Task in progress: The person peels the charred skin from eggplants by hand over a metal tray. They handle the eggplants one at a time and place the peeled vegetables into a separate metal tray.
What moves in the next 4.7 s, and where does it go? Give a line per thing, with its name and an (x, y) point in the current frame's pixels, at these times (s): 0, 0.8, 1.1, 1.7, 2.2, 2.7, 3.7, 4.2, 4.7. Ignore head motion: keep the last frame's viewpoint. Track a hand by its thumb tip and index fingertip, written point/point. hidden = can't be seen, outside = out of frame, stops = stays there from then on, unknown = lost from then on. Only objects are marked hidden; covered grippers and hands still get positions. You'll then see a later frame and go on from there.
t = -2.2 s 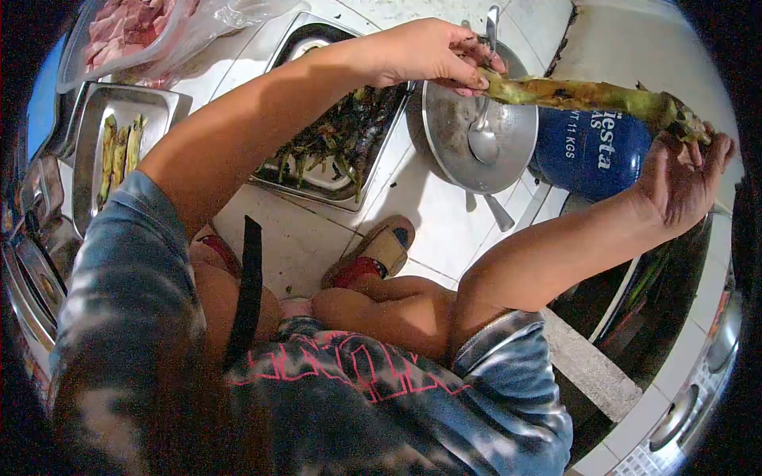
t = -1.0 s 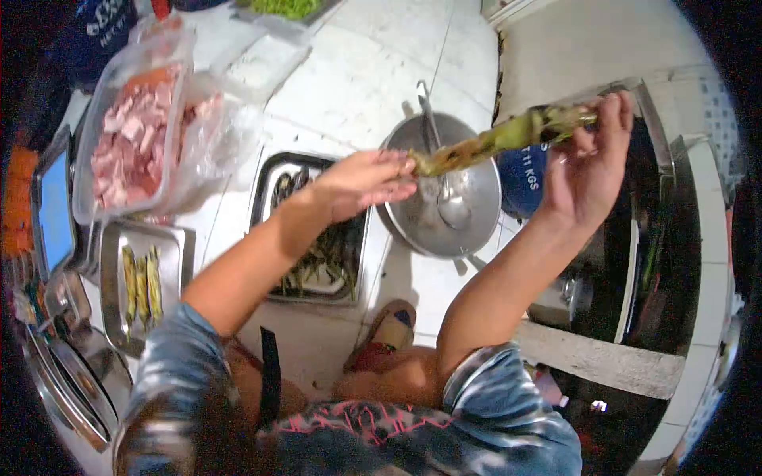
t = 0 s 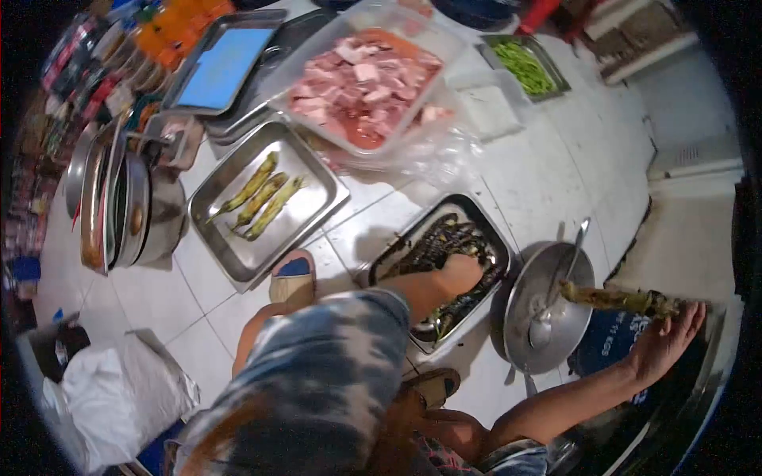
peeled yellow-green eggplant: (619, 300) (318, 194) (290, 210) (276, 221) stops
metal tray of charred eggplants: (441, 269) (441, 269) (441, 269) (433, 270) (434, 265) (409, 268) (398, 263) (389, 267) (396, 269)
left hand: (465, 278)/(465, 278) (439, 286)/(442, 285) (438, 296)/(439, 294) (449, 291)/(449, 290) (373, 285)/(373, 282) (366, 266)/(361, 258) (348, 236)/(348, 229) (351, 222)/(351, 225) (365, 235)/(363, 231)
right hand: (691, 309)/(698, 301) (276, 159)/(269, 155) (217, 202)/(209, 200) (464, 198)/(457, 191) (490, 208)/(487, 207) (452, 211)/(456, 212) (476, 258)/(474, 254) (440, 230)/(438, 222) (416, 247)/(416, 236)

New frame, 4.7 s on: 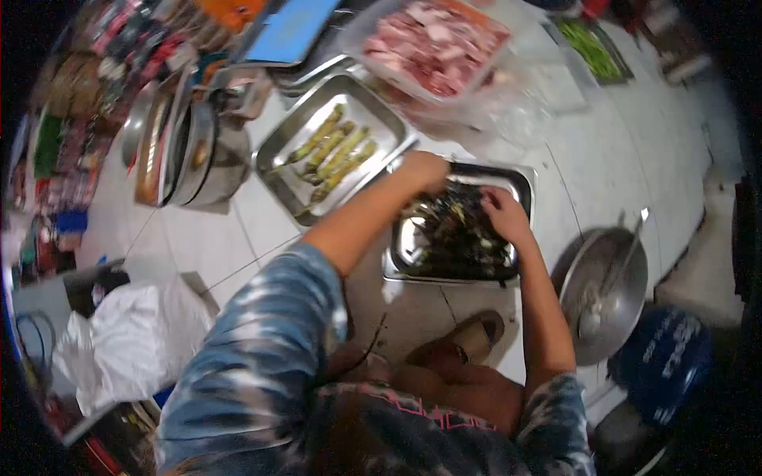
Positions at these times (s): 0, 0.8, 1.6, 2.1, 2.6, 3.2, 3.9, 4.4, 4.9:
charred eggplant with green stem: hidden hidden hidden (544, 166) (566, 182) (556, 173) (552, 173) (550, 165) (538, 175)
left hand: (434, 184)/(432, 180) (408, 210)/(402, 205) (520, 163)/(493, 152) (545, 178)/(540, 153) (551, 190)/(541, 178) (544, 179)/(533, 167) (545, 177)/(533, 169) (545, 163)/(534, 152) (509, 159)/(519, 154)
right hand: (484, 202)/(484, 193) (499, 207)/(499, 203) (495, 187)/(492, 167) (573, 146)/(567, 147) (580, 148)/(580, 166) (573, 142)/(577, 163) (561, 154)/(572, 156) (561, 153)/(566, 151) (563, 177)/(569, 156)

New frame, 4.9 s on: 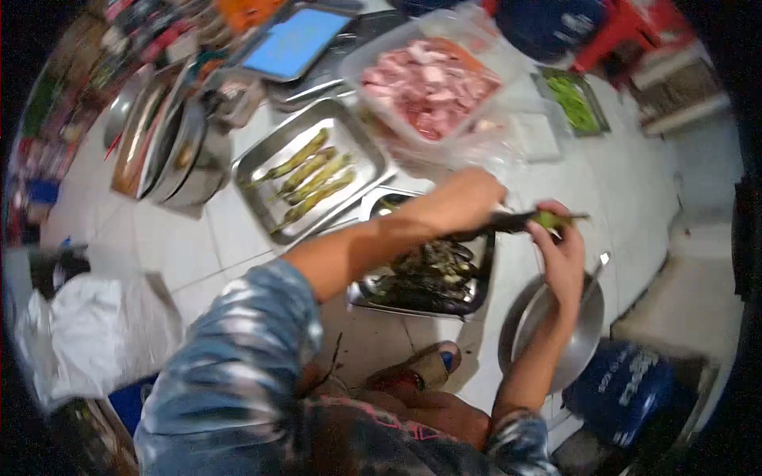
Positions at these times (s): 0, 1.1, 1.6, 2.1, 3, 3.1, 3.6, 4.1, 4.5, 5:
charred eggplant with green stem: (510, 223) (525, 218) (530, 228) (532, 239) (552, 246) (552, 245) (530, 244) (526, 238) (515, 238) (529, 234)
left hand: (485, 206)/(494, 202) (509, 227)/(497, 219) (523, 234)/(516, 225) (528, 214)/(523, 221) (463, 237)/(460, 235) (483, 242)/(483, 236) (530, 246)/(525, 226) (537, 223)/(526, 230) (556, 197)/(548, 211) (521, 232)/(514, 214)
right hand: (532, 226)/(540, 208) (533, 211)/(544, 190) (544, 222)/(548, 201) (568, 248)/(572, 211) (595, 230)/(598, 217) (584, 228)/(590, 219) (550, 228)/(558, 219) (558, 213)/(557, 209) (556, 212)/(551, 207) (538, 213)/(537, 210)

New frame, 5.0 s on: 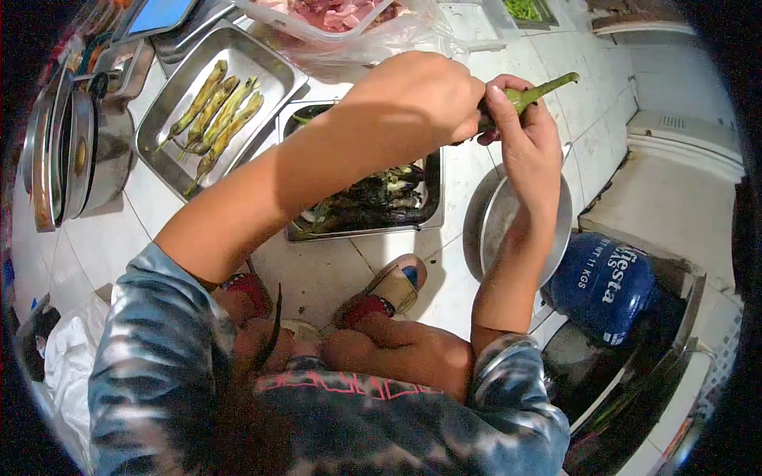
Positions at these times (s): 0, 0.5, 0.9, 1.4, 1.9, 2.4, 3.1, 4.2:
charred eggplant with green stem: (482, 119) (472, 140) (484, 141) (477, 158) (497, 152) (495, 174) (495, 109) (483, 98)
left hand: (470, 118)/(457, 96) (455, 134)/(451, 115) (473, 131)/(464, 110) (470, 147)/(455, 123) (478, 153)/(469, 126) (503, 141)/(499, 118) (486, 117)/(475, 94) (471, 140)/(466, 128)
right hand: (491, 90)/(489, 89) (493, 90)/(477, 99) (510, 87)/(491, 90) (522, 99)/(502, 94) (524, 100)/(511, 91) (564, 121)/(539, 104) (507, 97)/(515, 84) (517, 83)/(509, 70)

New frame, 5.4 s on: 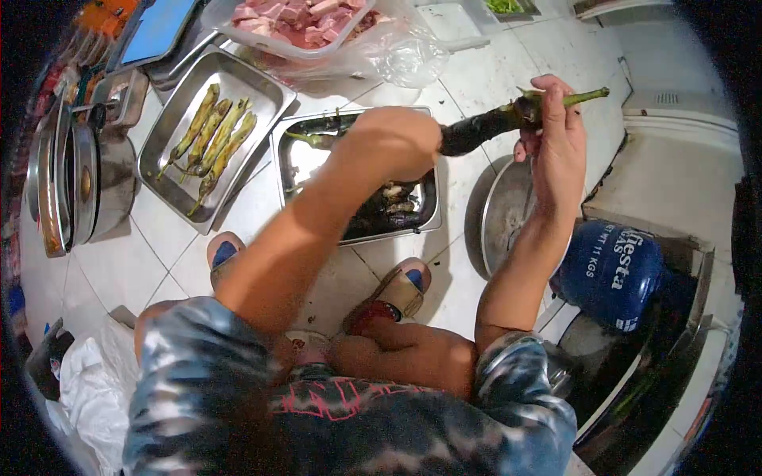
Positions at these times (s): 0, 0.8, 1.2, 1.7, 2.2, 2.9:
charred eggplant with green stem: (488, 124) (471, 129) (474, 135) (445, 121) (442, 114) (455, 112)
left hand: (432, 163)/(420, 152) (467, 154)/(462, 92) (459, 158)/(466, 114) (449, 137)/(451, 116) (437, 122)/(432, 108) (443, 123)/(434, 117)
right hand: (557, 87)/(532, 85) (535, 78)/(513, 101) (538, 109)/(508, 121) (471, 104)/(470, 102) (463, 98)/(470, 98) (466, 87)/(479, 97)

